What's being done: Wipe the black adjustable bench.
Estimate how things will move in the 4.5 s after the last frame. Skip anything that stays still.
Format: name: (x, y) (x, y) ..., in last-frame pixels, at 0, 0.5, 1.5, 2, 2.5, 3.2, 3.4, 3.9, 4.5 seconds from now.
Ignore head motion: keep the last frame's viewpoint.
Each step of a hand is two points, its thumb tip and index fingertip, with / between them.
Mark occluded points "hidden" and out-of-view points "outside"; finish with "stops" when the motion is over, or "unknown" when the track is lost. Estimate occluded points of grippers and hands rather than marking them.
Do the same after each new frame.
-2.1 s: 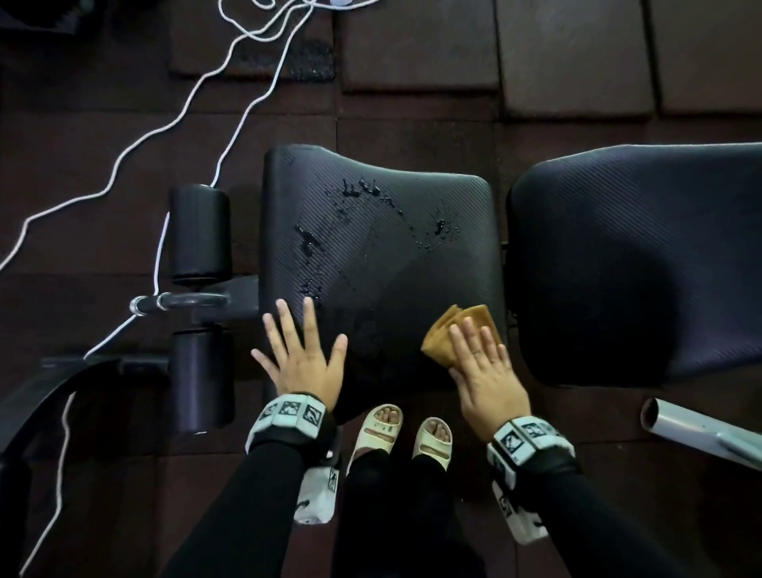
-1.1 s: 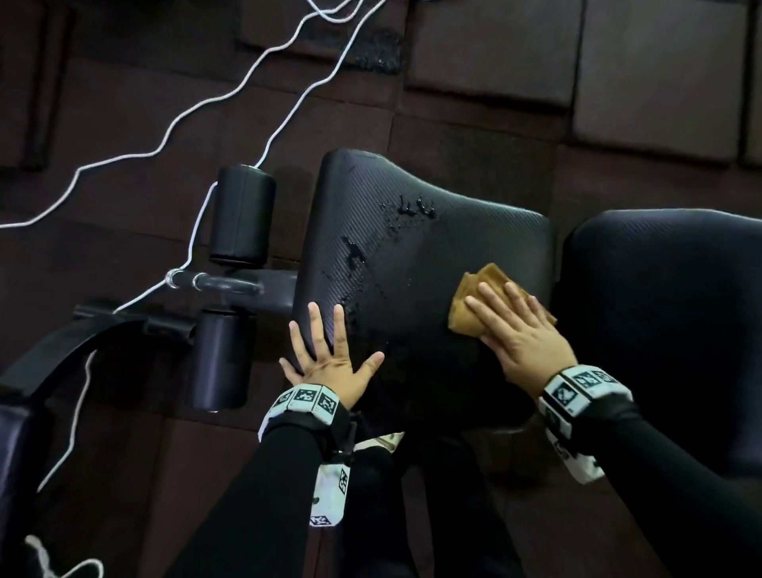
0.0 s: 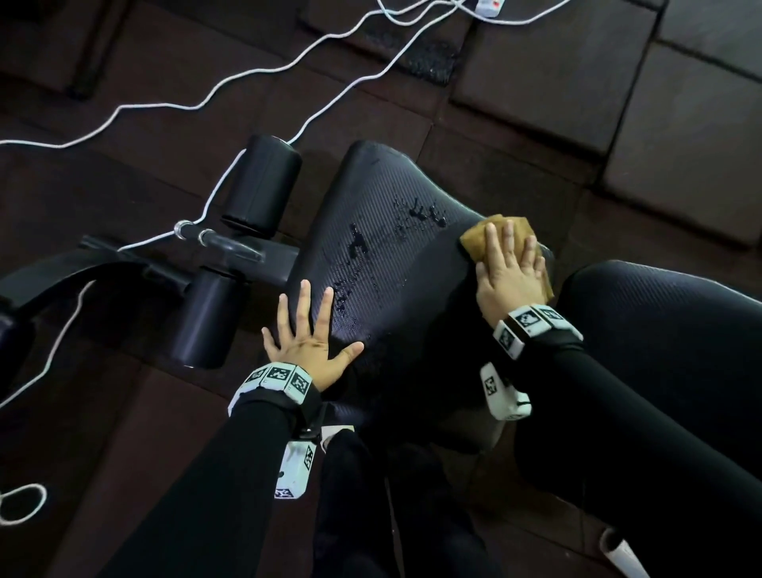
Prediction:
yellow-brown cleaning cloth: (500, 244) (492, 285) (434, 236) (367, 269) (378, 184) (401, 292) (350, 291) (396, 362) (353, 394)
left hand: (364, 347)/(327, 289) (330, 359)/(282, 310) (329, 356)/(282, 311) (329, 357)/(283, 310) (328, 356)/(283, 310) (289, 360)/(274, 321) (269, 384)/(260, 353) (264, 393)/(254, 363) (265, 393)/(256, 363)
right hand: (480, 266)/(489, 227) (477, 308)/(490, 271) (433, 268)/(427, 228) (363, 307)/(347, 275) (362, 212)/(356, 175) (388, 320)/(379, 280) (340, 326)/(326, 287) (391, 399)/(378, 359) (355, 439)/(334, 402)

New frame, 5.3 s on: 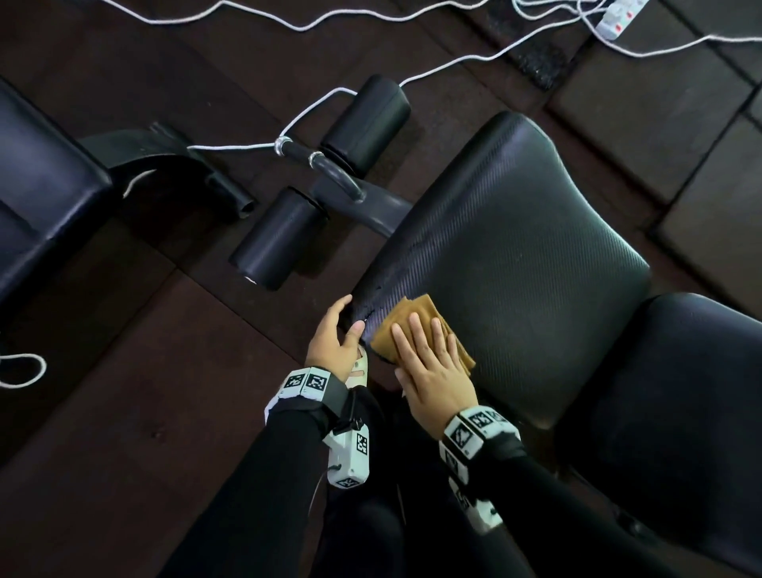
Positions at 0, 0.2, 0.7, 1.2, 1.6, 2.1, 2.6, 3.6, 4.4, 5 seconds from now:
yellow-brown cleaning cloth: (414, 333) (415, 335) (367, 282) (376, 268) (397, 233) (446, 190) (508, 139) (578, 226) (613, 273) (581, 360)
left hand: (357, 322)/(349, 295) (349, 326)/(339, 302) (351, 337)/(333, 316) (351, 334)/(335, 313) (334, 302)/(339, 306) (329, 304)/(334, 308) (330, 305)/(342, 306) (329, 300)/(326, 305) (328, 296)/(320, 311) (325, 295)/(314, 313)
right hand: (401, 372)/(399, 329) (398, 376)/(394, 336) (338, 309)/(340, 296) (344, 289)/(336, 271) (398, 259)/(386, 243) (429, 221)/(413, 201) (501, 113)/(499, 100) (557, 200)/(562, 187) (600, 238)/(597, 225) (593, 336)/(609, 329)

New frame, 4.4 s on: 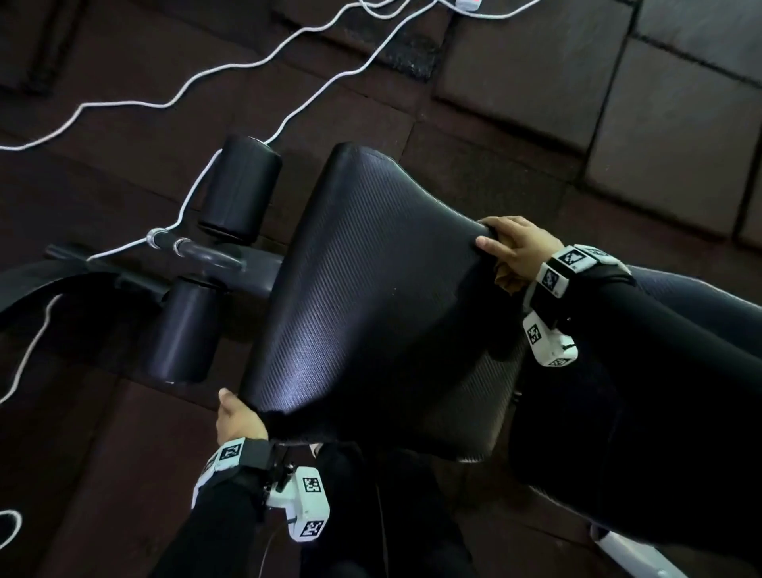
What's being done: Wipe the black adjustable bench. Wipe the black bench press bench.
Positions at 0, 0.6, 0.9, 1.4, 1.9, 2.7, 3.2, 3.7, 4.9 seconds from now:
yellow-brown cleaning cloth: (505, 269) (504, 369) (496, 367) (468, 442) (415, 455) (306, 444) (290, 463) outside hidden
left hand: (219, 391)/(229, 401) (221, 388)/(227, 404) (224, 384)/(231, 401) (239, 375)/(248, 380) (246, 380)/(245, 372) (249, 411)/(246, 386) (247, 416)/(244, 387) (191, 523)/(216, 466) outside
right hand: (477, 239)/(476, 223) (505, 342)/(526, 324) (513, 328)/(528, 323) (501, 426)/(512, 407) (428, 445)/(471, 456) (309, 426)/(361, 441) (284, 441)/(293, 451) outside/(265, 548) unknown

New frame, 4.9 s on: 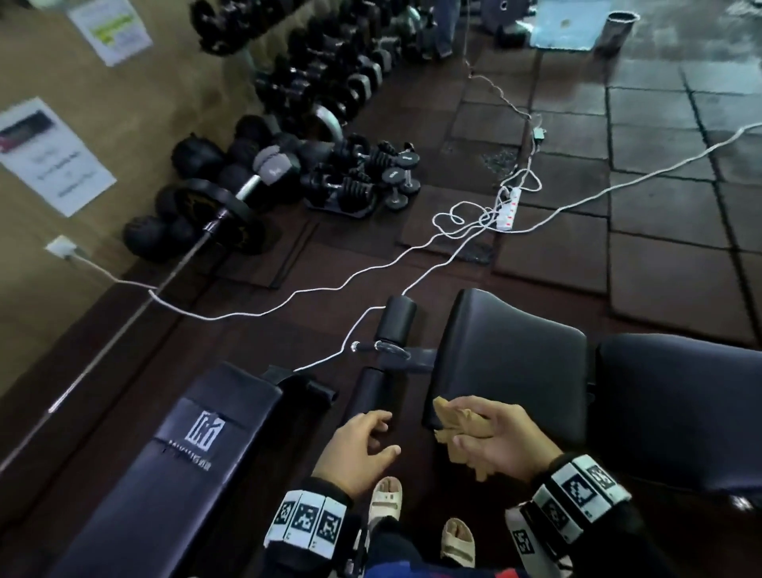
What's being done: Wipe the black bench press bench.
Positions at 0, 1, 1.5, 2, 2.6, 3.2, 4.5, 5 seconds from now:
yellow-brown cleaning cloth: (464, 434) (222, 482) (209, 450) (214, 440) (220, 453) (242, 401) (237, 400) (269, 404)
left hand: (398, 447)/(395, 412) (148, 570)/(138, 540) (167, 519)/(157, 504) (216, 478)/(202, 472) (213, 481)/(202, 469) stops
right hand: (457, 442)/(446, 413) (218, 496)/(204, 473) (214, 462)/(197, 451) (222, 449)/(200, 442) (228, 471)/(213, 461) (246, 412)/(234, 399) (238, 409)/(224, 399) (261, 413)/(275, 389)

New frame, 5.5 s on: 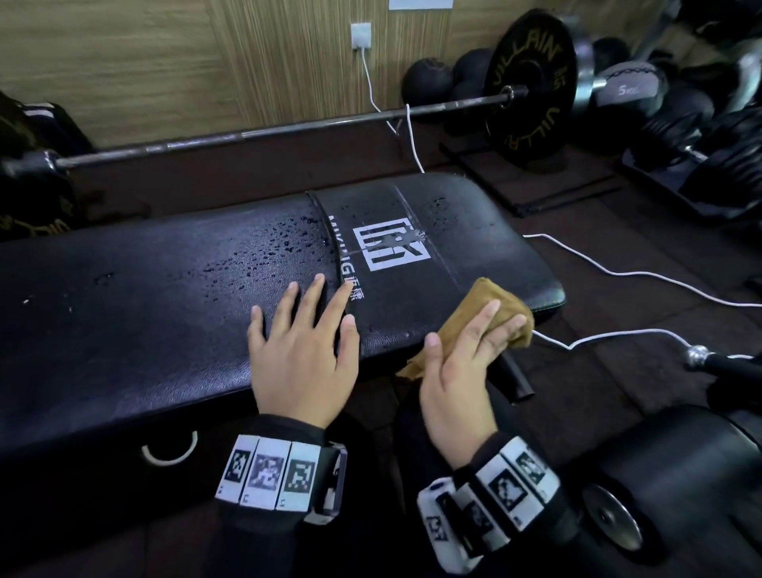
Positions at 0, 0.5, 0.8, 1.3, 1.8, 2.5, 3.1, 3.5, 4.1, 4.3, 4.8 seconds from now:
yellow-brown cleaning cloth: (476, 322) (490, 318) (526, 277) (536, 268) (511, 232) (424, 196) (449, 191) (429, 222) (380, 214) (406, 210) (361, 193)
left hand: (347, 319)/(347, 287) (342, 323)/(338, 287) (298, 307)/(288, 275) (290, 308)/(281, 280) (288, 308)/(279, 279) (289, 307)/(279, 277) (287, 308)/(277, 280) (287, 309)/(275, 281) (273, 313)/(266, 289) (230, 323)/(221, 292) (223, 329)/(215, 300)
right hand: (424, 334)/(496, 303) (444, 327)/(497, 292) (507, 276)/(534, 245) (509, 257)/(513, 220) (489, 225)/(488, 207) (402, 200)/(385, 171) (430, 193)/(412, 165) (443, 248)/(403, 219) (388, 241)/(349, 213) (414, 233)/(379, 204) (329, 190)/(318, 188)

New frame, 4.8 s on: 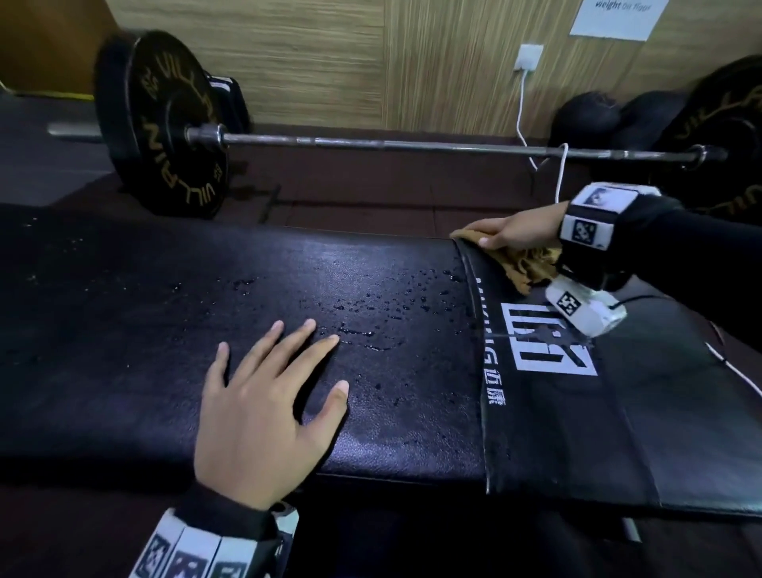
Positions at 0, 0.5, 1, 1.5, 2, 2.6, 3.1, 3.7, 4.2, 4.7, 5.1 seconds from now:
yellow-brown cleaning cloth: (514, 255) (473, 254) (422, 309) (435, 256) (487, 291) (438, 294) (474, 369) (374, 438) (389, 366) (427, 382) (378, 427)
left hand: (342, 391)/(338, 347) (338, 387)/(330, 345) (332, 387)/(327, 345) (334, 385)/(329, 345) (332, 385)/(328, 344) (329, 386)/(326, 345) (291, 399)/(286, 347) (238, 384)/(255, 341) (240, 382)/(255, 342) (247, 388)/(255, 345) (299, 420)/(291, 366)
right hand: (480, 244)/(463, 235) (449, 250)/(422, 231) (459, 326)/(390, 313) (445, 267)/(407, 239) (495, 303)/(448, 274) (441, 318)/(408, 278) (415, 383)/(418, 334) (348, 506)/(315, 440) (342, 392)/(334, 336) (401, 410)/(377, 358) (344, 482)/(320, 416)

